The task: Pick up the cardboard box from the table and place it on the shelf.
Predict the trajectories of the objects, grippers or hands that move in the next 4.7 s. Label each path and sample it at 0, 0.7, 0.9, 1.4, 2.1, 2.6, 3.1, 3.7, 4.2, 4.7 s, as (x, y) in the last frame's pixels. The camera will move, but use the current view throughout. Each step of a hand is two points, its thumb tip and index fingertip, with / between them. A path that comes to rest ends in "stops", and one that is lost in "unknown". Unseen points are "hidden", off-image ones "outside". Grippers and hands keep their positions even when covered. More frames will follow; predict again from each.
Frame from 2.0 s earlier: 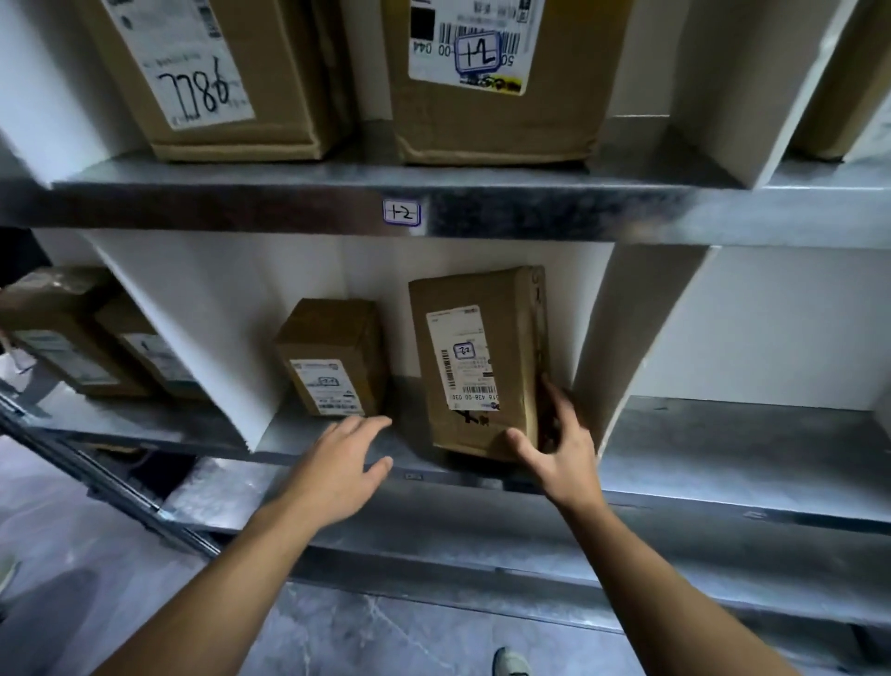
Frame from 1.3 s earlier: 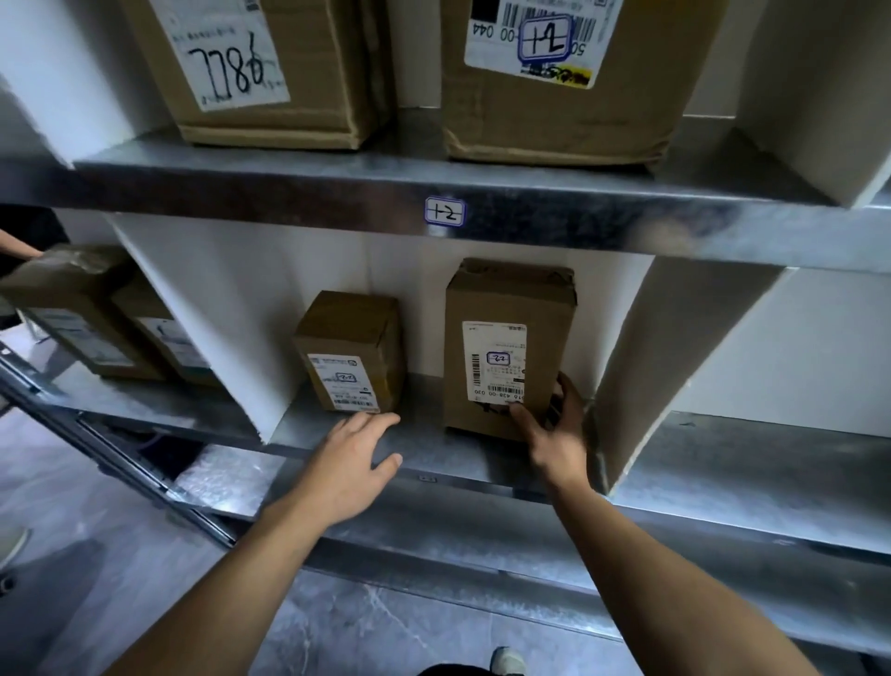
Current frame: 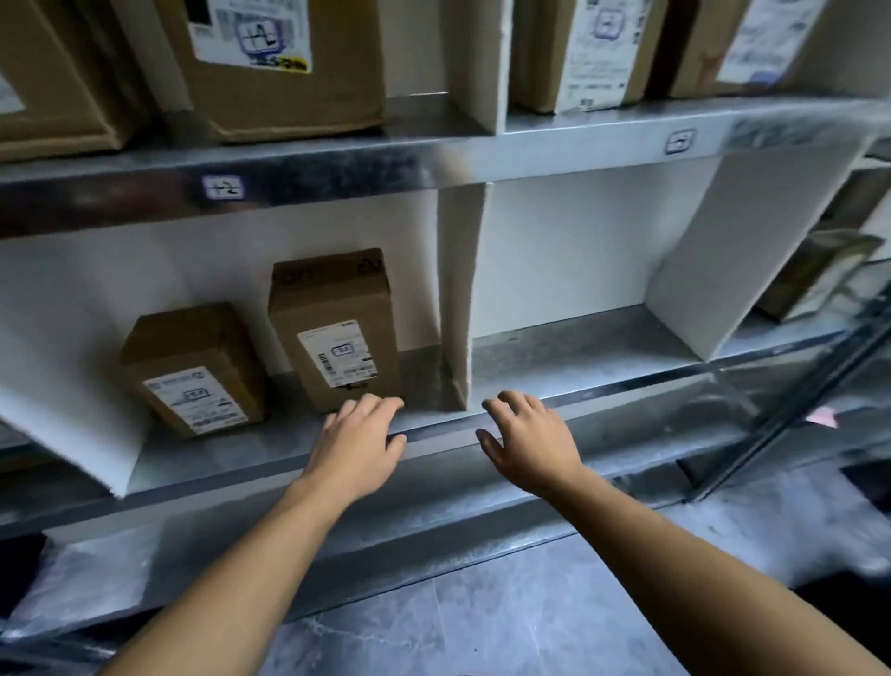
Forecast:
left hand: (404, 425)/(401, 391) (888, 519)/(884, 476) outside outside outside outside outside outside outside outside
right hand: (482, 441)/(492, 418) outside outside outside outside outside outside outside outside outside

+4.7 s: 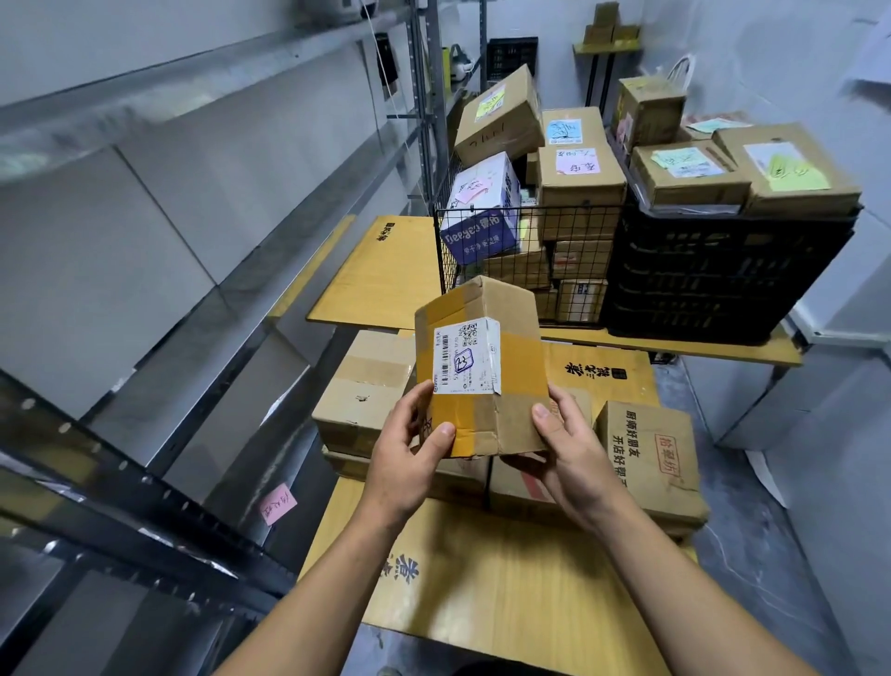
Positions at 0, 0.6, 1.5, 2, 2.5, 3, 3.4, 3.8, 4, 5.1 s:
cardboard box with orange tape: (482, 367) (418, 379) outside outside outside hidden hidden hidden outside outside
left hand: (453, 426)/(430, 381) (402, 447)/(372, 397) outside unknown
right hand: (529, 409)/(530, 380) (454, 430)/(468, 369) outside unknown

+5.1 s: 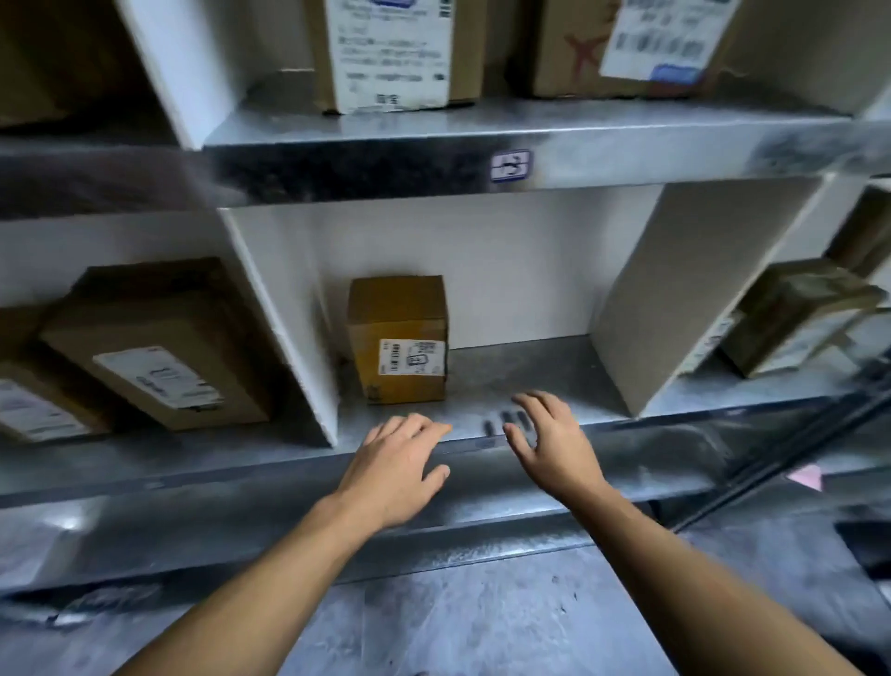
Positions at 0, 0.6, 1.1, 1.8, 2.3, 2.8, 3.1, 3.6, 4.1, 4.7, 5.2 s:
left hand: (450, 456)/(451, 412) (878, 604)/(870, 550) outside outside outside outside outside outside outside outside (850, 670)/(809, 587)
right hand: (508, 424)/(514, 406) outside outside outside outside outside outside outside outside outside outside

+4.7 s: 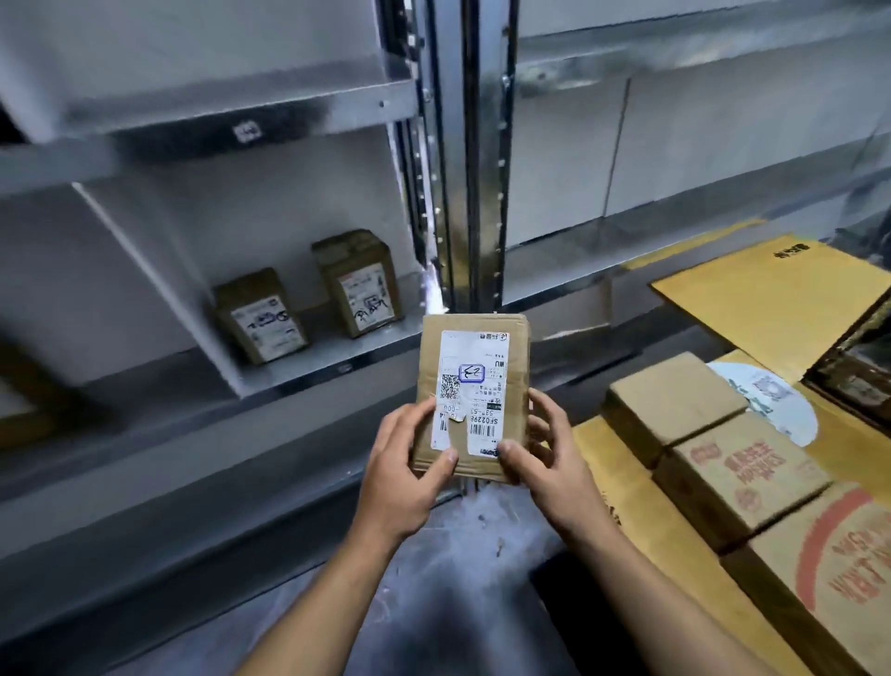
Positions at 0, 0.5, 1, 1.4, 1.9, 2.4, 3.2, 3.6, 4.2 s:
plain cardboard box with clear tape and torn label: (472, 396) (89, 495) outside outside (72, 341) (91, 339) (76, 349) (76, 349) hidden
left hand: (453, 454)/(439, 398) (97, 553)/(80, 501) outside outside (0, 424)/outside (13, 422)/(4, 393) (9, 463)/(14, 424) (103, 511)/(118, 467) (448, 542)/(468, 491)
right hand: (495, 446)/(521, 390) (166, 529)/(217, 447) (53, 472)/(83, 399) (58, 400)/(95, 341) (125, 381)/(141, 325) (131, 368)/(155, 331) (140, 427)/(160, 400) (193, 512)/(232, 487) (545, 604)/(583, 568)

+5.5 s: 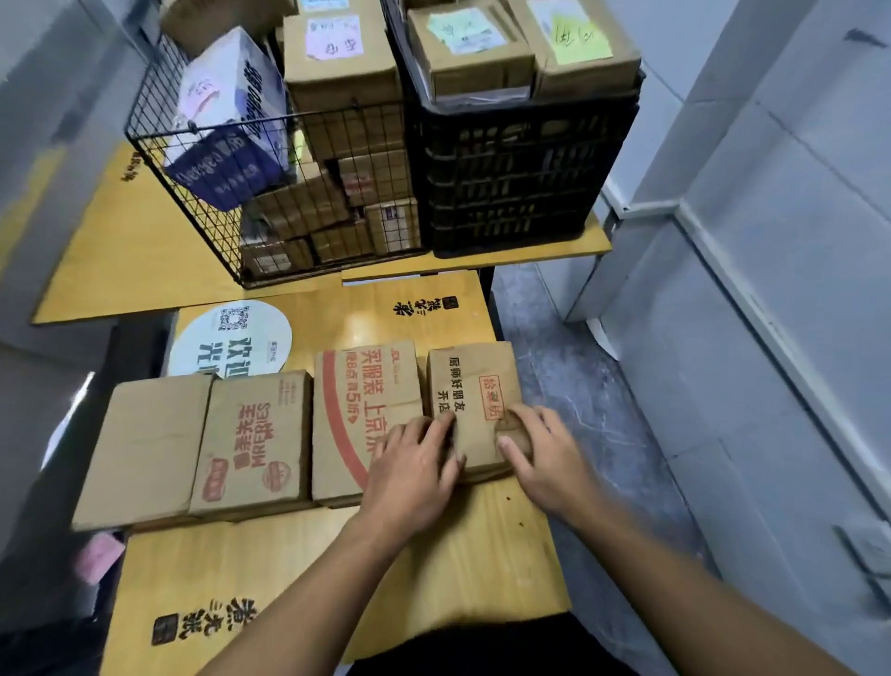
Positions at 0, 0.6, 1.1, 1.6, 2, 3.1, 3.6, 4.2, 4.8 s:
cardboard box with black Chinese text and red stamp: (477, 404) (534, 354) (566, 350) (597, 348) (580, 356) (520, 452) outside hidden hidden
left hand: (461, 444)/(446, 401) (480, 400)/(475, 362) (529, 404)/(477, 364) (525, 398)/(506, 354) (539, 401)/(490, 359) (491, 497)/(432, 456) outside unknown
right hand: (500, 439)/(508, 408) (548, 397)/(554, 357) (588, 380)/(577, 338) (602, 381)/(582, 338) (607, 378)/(592, 337) (533, 475)/(526, 388) outside/(226, 629) unknown

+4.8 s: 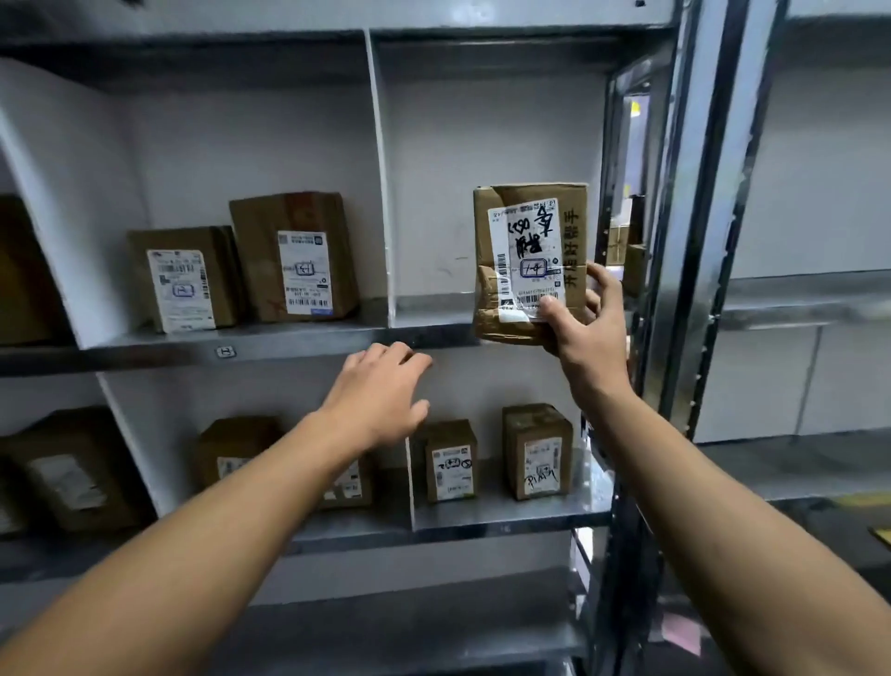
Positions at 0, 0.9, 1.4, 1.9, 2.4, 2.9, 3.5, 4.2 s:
cardboard box with black Chinese text and red stamp: (530, 262) (453, 254) (453, 252) (446, 253) (446, 253) hidden hidden hidden
left hand: (430, 394)/(431, 348) (427, 324)/(422, 294) (421, 331)/(417, 300) (454, 381)/(455, 345) (606, 544)/(618, 501) outside outside outside
right hand: (539, 298)/(575, 265) (466, 279)/(489, 238) (470, 276)/(495, 241) (518, 358)/(528, 337) (700, 592)/(723, 558) outside outside outside

